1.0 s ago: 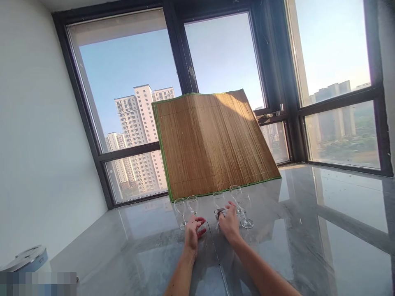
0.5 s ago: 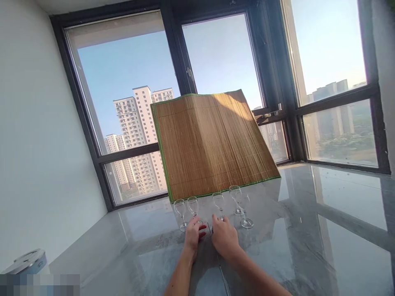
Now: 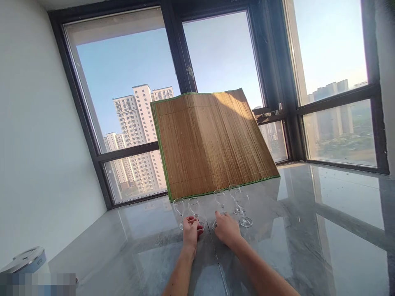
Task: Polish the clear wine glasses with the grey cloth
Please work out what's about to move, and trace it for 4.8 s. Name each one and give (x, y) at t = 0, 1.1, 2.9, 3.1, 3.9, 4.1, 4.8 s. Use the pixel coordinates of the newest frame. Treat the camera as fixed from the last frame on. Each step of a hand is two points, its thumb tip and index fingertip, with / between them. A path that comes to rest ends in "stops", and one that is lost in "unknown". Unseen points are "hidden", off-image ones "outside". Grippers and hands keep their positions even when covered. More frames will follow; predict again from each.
grey cloth: (216, 224) (208, 219) (205, 245) (210, 252) (211, 241) (213, 238) (205, 226)
clear wine glass: (180, 211) (180, 211) (180, 211) (180, 211) (181, 213) (181, 213) (198, 222)
clear wine glass: (194, 211) (202, 214) (205, 233) (213, 218) (214, 216) (219, 214) (228, 216)
left hand: (199, 220)/(195, 218) (198, 225)/(202, 223) unknown
right hand: (221, 225)/(216, 220) (211, 218)/(205, 209) (205, 239)/(196, 229) (211, 241)/(200, 233) (216, 232)/(210, 228) (218, 229)/(213, 225) (205, 225)/(199, 218)

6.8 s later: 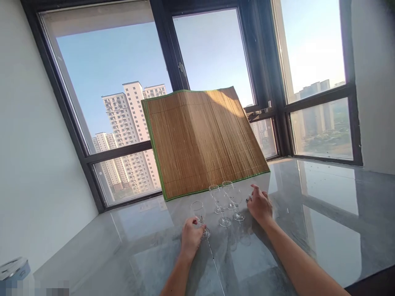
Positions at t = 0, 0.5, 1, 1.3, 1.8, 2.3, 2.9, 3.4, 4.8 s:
grey cloth: (250, 200) (249, 209) (247, 206) (246, 203) (246, 202) (246, 201) (246, 201) (245, 201) (213, 235)
clear wine glass: (200, 218) (201, 215) (203, 210) (203, 211) (192, 211) (176, 212) stops
clear wine glass: (222, 212) (222, 212) (222, 212) (222, 212) (222, 212) (222, 212) (219, 212) (184, 222) (177, 225)
clear wine glass: (236, 206) (236, 206) (236, 206) (236, 206) (236, 206) (236, 206) (236, 206) (236, 206) (206, 221)
left hand: (203, 224)/(200, 221) (206, 226)/(208, 228) (205, 227)/(209, 225) (207, 231)/(209, 219) (201, 226)/(200, 219) (192, 225)/(184, 223) (233, 232)/(232, 220) (193, 253)/(195, 234) (181, 249)/(186, 234)
right hand: (253, 198)/(250, 186) (251, 205)/(253, 202) (252, 207)/(251, 194) (253, 205)/(250, 193) (253, 205)/(249, 194) (253, 205)/(249, 195) (251, 205)/(249, 196) (253, 205)/(248, 197) (212, 235)/(210, 231)

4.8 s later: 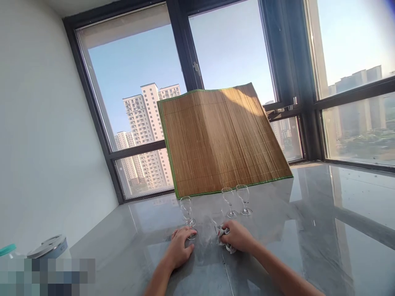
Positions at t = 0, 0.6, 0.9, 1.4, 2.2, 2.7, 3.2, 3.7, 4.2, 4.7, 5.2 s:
grey cloth: (225, 238) (204, 247) (234, 218) (226, 222) (217, 229) (243, 219) (233, 230) (217, 240) (213, 239) (222, 224) (219, 225)
clear wine glass: (228, 201) (228, 201) (228, 201) (222, 201) (198, 207) stops
clear wine glass: (244, 200) (244, 200) (244, 200) (244, 200) (244, 200) (243, 198) (225, 207) (206, 217) (201, 221) stops
clear wine glass: (218, 224) (194, 236) (191, 233) (191, 233) (191, 233) (191, 233) (191, 233) (191, 233) (191, 233) (186, 237) (181, 231)
left hand: (192, 247)/(197, 233) (187, 243)/(197, 231) (189, 248)/(197, 231) (199, 250)/(198, 231) (192, 246)/(199, 231) (192, 246)/(198, 231) (193, 247)/(198, 231) (193, 247)/(198, 231) (193, 246)/(198, 232) (190, 239)/(192, 239) (187, 234)/(188, 242)
right hand: (224, 238)/(222, 234) (203, 247)/(201, 247) (238, 218)/(234, 215) (229, 223)/(223, 218) (222, 227)/(216, 225) (245, 218)/(240, 213) (235, 229)/(226, 227) (220, 239)/(207, 233) (215, 240)/(206, 228) (219, 224)/(227, 211) (226, 225)/(216, 210)

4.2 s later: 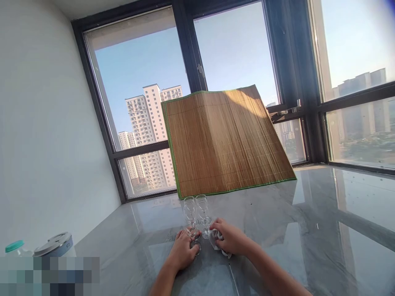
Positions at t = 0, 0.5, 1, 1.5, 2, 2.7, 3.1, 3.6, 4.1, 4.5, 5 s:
grey cloth: (217, 240) (226, 225) (222, 227) (227, 216) (229, 216) (232, 223) (233, 229) (230, 226) (229, 217) stops
clear wine glass: (193, 233) (191, 237) (186, 232) (185, 229) (197, 224) (221, 213) stops
left hand: (197, 247)/(202, 233) (194, 240)/(196, 240) (191, 235)/(192, 242) (186, 232)/(187, 242) (202, 228)/(206, 236) (226, 218)/(225, 218) (224, 222)/(224, 221) (224, 223)/(223, 221) (229, 220)/(226, 219) (229, 220)/(226, 220) (228, 220)/(225, 223)
right hand: (219, 242)/(209, 229) (223, 225)/(231, 213) (230, 226)/(220, 211) (230, 219)/(226, 201) (231, 221)/(224, 202) (228, 216)/(220, 207) (224, 215)/(221, 214) (225, 228)/(221, 213) (228, 225)/(224, 211) (229, 224)/(224, 205) (227, 224)/(225, 204)

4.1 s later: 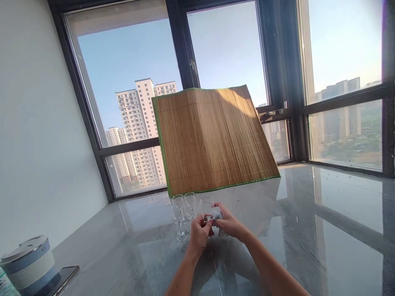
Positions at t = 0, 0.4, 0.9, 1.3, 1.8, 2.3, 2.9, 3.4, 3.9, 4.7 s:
grey cloth: (215, 215) (216, 215) (217, 216) (218, 214) (216, 215) (215, 216) (214, 217) (216, 218) (217, 214) (225, 208)
right hand: (214, 222)/(212, 208) (215, 222)/(211, 203) (213, 221)/(213, 202) (216, 220)/(217, 198) unknown

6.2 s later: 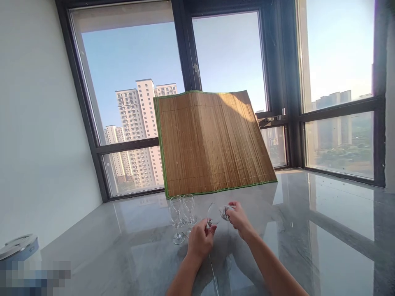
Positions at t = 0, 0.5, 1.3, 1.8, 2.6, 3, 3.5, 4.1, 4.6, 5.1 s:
grey cloth: (227, 212) (225, 211) (217, 217) (213, 219) (233, 208) (237, 209) (215, 216) (210, 218) (219, 222) (226, 211)
clear wine glass: (189, 220) (189, 220) (189, 220) (189, 220) (188, 221) (189, 219) (196, 220) (205, 221) (210, 224) (203, 219)
clear wine glass: (212, 216) (214, 219) (205, 212) (208, 210) (229, 200) stops
left hand: (214, 226)/(213, 224) (207, 229)/(210, 222) (210, 218)/(209, 215) unknown
right hand: (226, 213)/(225, 205) (227, 215)/(224, 202) (220, 217)/(218, 204) (213, 226)/(209, 213) (233, 211)/(236, 202) (236, 211)/(241, 203) (214, 220)/(215, 208) (213, 225)/(206, 211) (223, 227)/(216, 208) (222, 212)/(226, 201)

